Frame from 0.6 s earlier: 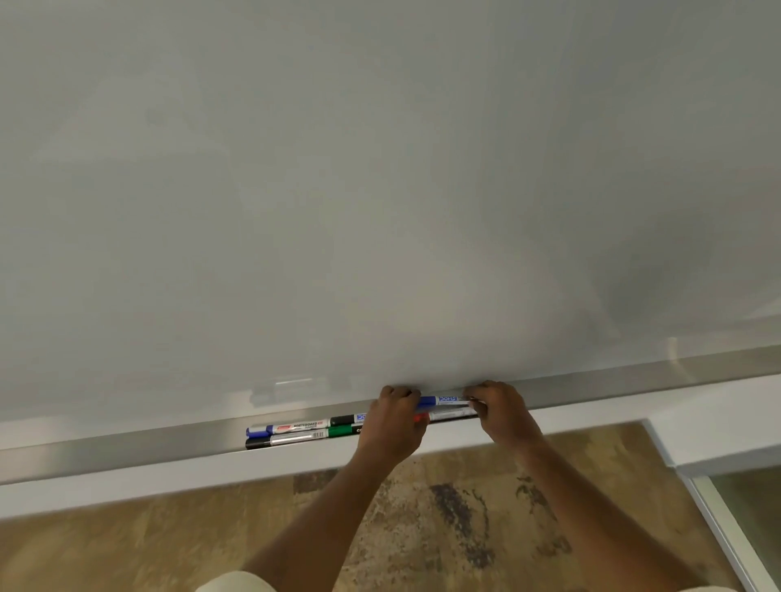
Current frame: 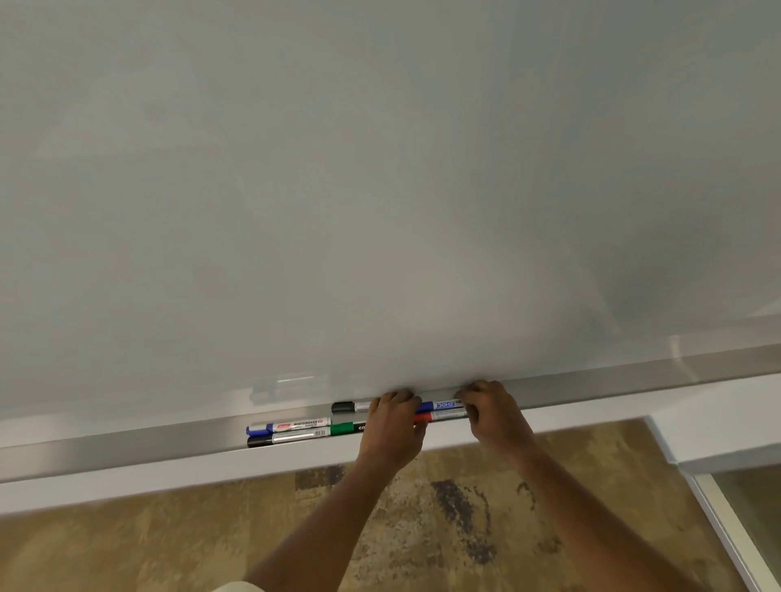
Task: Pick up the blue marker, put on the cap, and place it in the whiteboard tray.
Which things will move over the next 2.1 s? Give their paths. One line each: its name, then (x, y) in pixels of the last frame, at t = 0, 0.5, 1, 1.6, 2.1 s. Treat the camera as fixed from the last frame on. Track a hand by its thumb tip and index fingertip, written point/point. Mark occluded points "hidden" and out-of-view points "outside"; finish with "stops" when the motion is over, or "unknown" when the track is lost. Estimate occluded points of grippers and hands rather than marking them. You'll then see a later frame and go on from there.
left hand: (424, 414)/(423, 402) (391, 412)/(392, 407) (388, 417)/(391, 408) stops
right hand: (471, 402)/(457, 395) (459, 410)/(445, 397) (451, 417)/(442, 400) (447, 418)/(438, 398) (432, 427)/(434, 404)

